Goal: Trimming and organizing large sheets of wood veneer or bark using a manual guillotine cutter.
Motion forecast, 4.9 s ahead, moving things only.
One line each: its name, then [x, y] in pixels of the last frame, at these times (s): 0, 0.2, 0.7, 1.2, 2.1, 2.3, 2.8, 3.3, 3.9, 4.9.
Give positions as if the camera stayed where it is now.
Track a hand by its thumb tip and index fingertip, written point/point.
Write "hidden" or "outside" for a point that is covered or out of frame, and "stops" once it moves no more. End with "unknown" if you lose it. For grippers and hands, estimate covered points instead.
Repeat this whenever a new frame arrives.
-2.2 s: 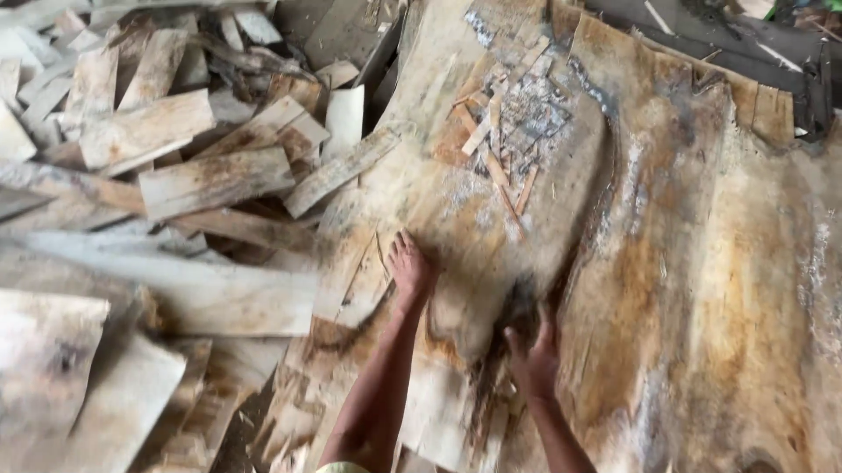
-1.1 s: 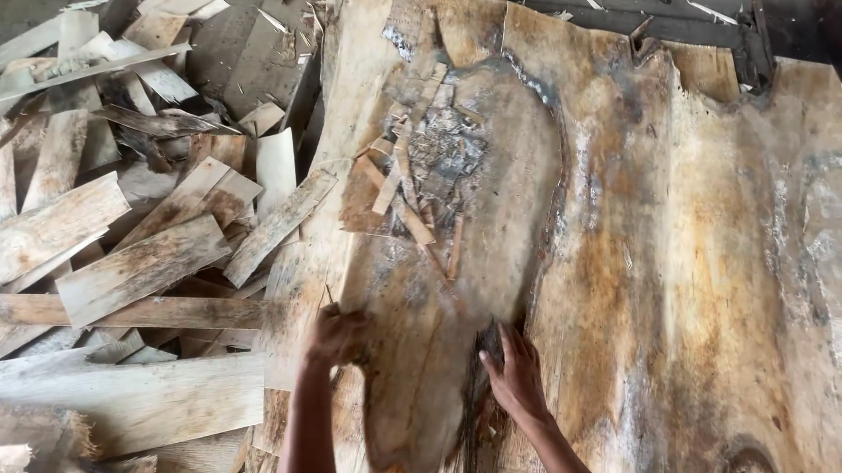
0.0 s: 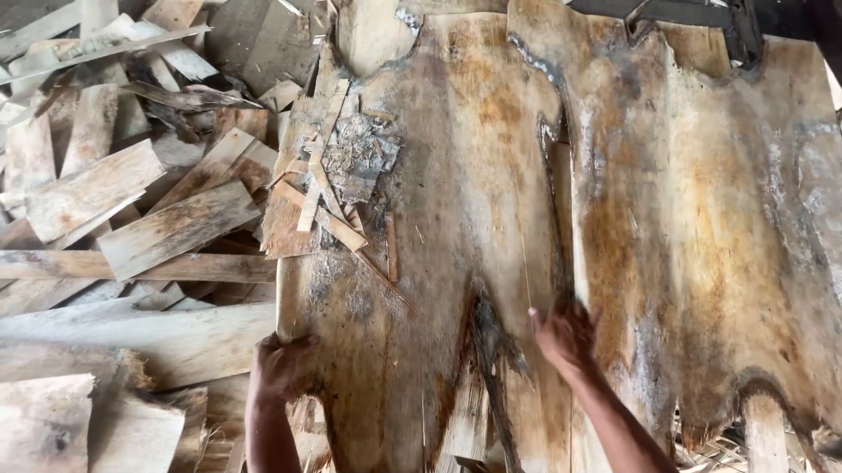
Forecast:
large forked veneer sheet with white patch: [428, 243] [401, 258] [360, 288] [410, 254] [437, 215] [428, 213] [374, 229] [444, 224] outside [774, 195]
wide amber-stained veneer sheet: [697, 236] [697, 236] [697, 236] [697, 236] [697, 236] [697, 236] [697, 236] [697, 236] hidden [750, 266]
left hand: [310, 339]/[310, 334] [314, 343]/[315, 335] [312, 329]/[312, 335] [289, 278]/[295, 271] [328, 289]/[326, 280] [341, 287]/[332, 273] [348, 294]/[350, 307] [323, 259]/[331, 248] outside [538, 120]/[543, 113]
right hand: [532, 307]/[555, 306] [540, 303]/[567, 294] [544, 309]/[563, 308] [533, 319]/[561, 316] [518, 234]/[546, 243] [515, 228]/[539, 243] [514, 229]/[529, 219] [524, 155]/[533, 146] outside [824, 208]/[835, 176]

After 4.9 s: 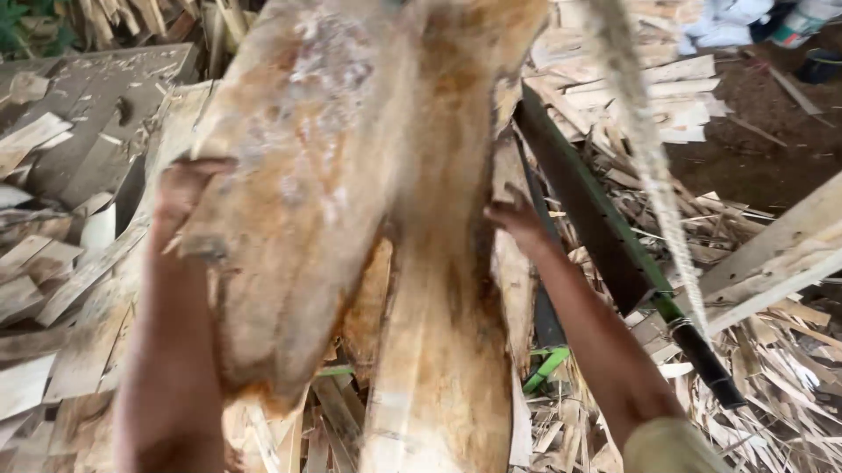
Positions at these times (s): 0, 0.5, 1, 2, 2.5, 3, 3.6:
large forked veneer sheet with white patch: [382, 197] [286, 290] [283, 300] [257, 275] [244, 263] stops
wide amber-stained veneer sheet: [513, 276] [466, 282] [484, 269] [473, 277] [440, 282] [394, 264] [392, 265]
left hand: [221, 170]/[227, 165] [209, 336]/[183, 327] outside [237, 443]/[207, 438] outside/[417, 409] [294, 428]/[307, 421] [276, 424]/[282, 412]
right hand: [488, 212]/[503, 190] [516, 413]/[539, 388] [530, 428]/[557, 408] [525, 409]/[548, 381] [463, 380]/[477, 336] [309, 394]/[307, 355] [518, 390]/[524, 385]

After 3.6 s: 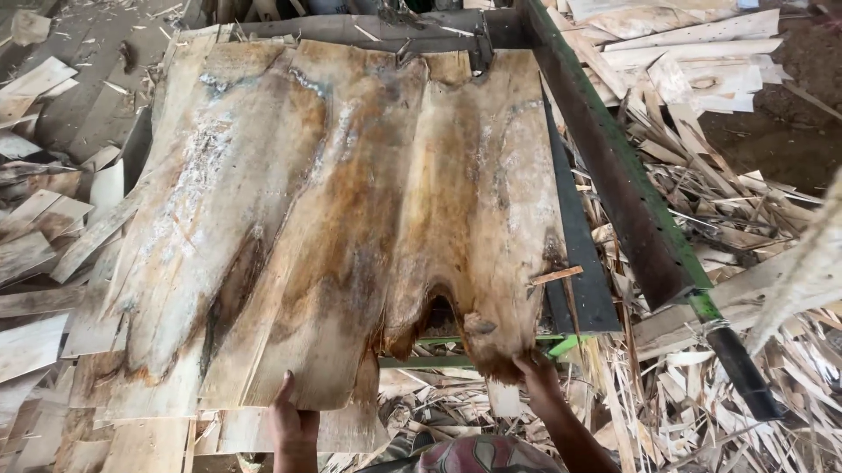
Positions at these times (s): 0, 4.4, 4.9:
wide amber-stained veneer sheet: [401, 223] [450, 230] [445, 232]
left hand: [285, 371]/[291, 360] [393, 430]/[383, 425] unknown
right hand: [519, 353]/[525, 348] [631, 384]/[617, 370] [656, 369]/[630, 368]

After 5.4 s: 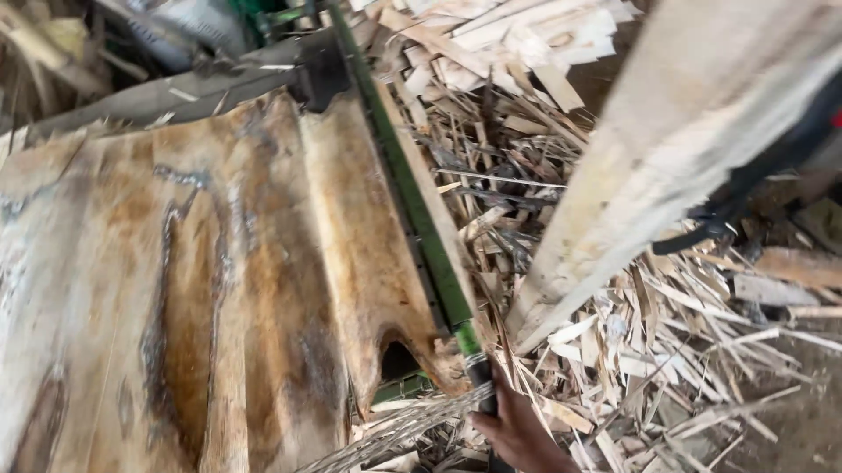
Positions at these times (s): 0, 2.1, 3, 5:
wide amber-stained veneer sheet: [303, 269] [314, 286] [287, 250] [313, 284]
green guillotine blade arm with black handle: [414, 210] [408, 212] [384, 158] [429, 183]
left hand: [295, 450]/[290, 447] [304, 469]/[297, 461] [326, 415]/[319, 415] outside
right hand: [471, 417]/[485, 353] [471, 411]/[483, 352] [465, 338]/[470, 295] [503, 390]/[505, 358]

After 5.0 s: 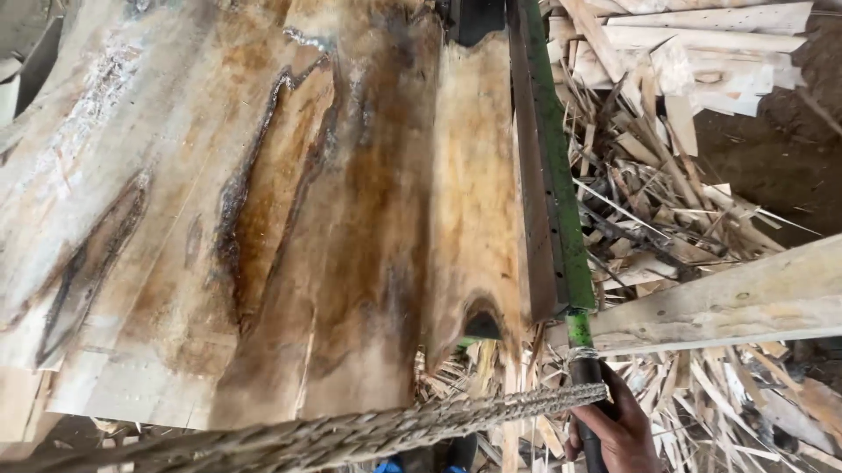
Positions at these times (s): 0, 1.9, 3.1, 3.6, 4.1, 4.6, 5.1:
wide amber-stained veneer sheet: [382, 217] [451, 223] [467, 215] [467, 210] [467, 182] [463, 189] [455, 197]
green guillotine blade arm with black handle: [550, 164] [581, 170] [572, 168] [571, 165] [563, 151] [553, 164] [545, 178]
left hand: [303, 458]/[280, 438] [393, 296]/[387, 296] [416, 261]/[403, 235] [409, 290]/[402, 259] [410, 259]/[397, 230] [411, 260]/[405, 232] [408, 248]/[403, 229]

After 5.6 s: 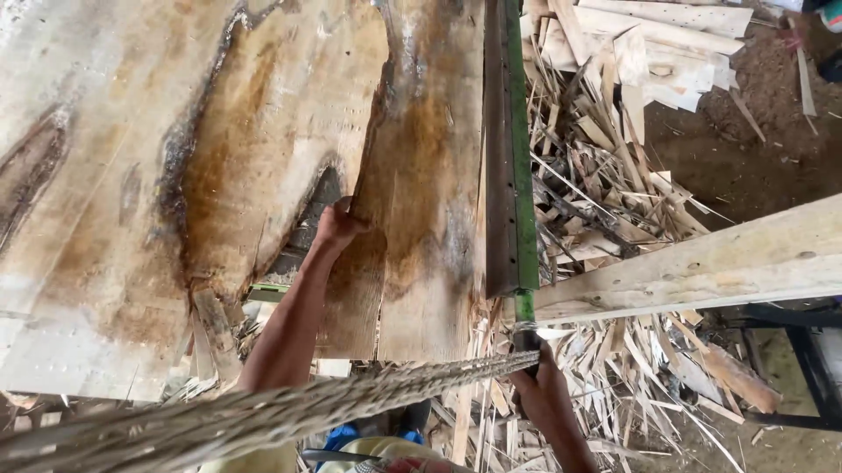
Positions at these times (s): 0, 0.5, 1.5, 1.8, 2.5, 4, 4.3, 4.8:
wide amber-stained veneer sheet: [421, 158] [424, 169] [379, 149] [382, 150] [377, 140] [364, 133] stops
green guillotine blade arm with black handle: [510, 138] [511, 147] [539, 151] [541, 152] [580, 161] [550, 146] stops
narrow golden veneer strip with notched end: hidden hidden hidden hidden hidden [558, 160] [665, 83] [611, 31]
left hand: [368, 223]/[361, 201] [367, 226]/[360, 207] [325, 207]/[306, 180] [433, 294]/[404, 249] [402, 292]/[394, 262] [445, 257]/[427, 233] stops
right hand: [512, 365]/[525, 343] [502, 361]/[525, 340] [523, 378]/[537, 356] [523, 380]/[535, 360] [528, 375]/[540, 356] [542, 263]/[545, 266] [610, 230]/[617, 249] [625, 128]/[621, 113]

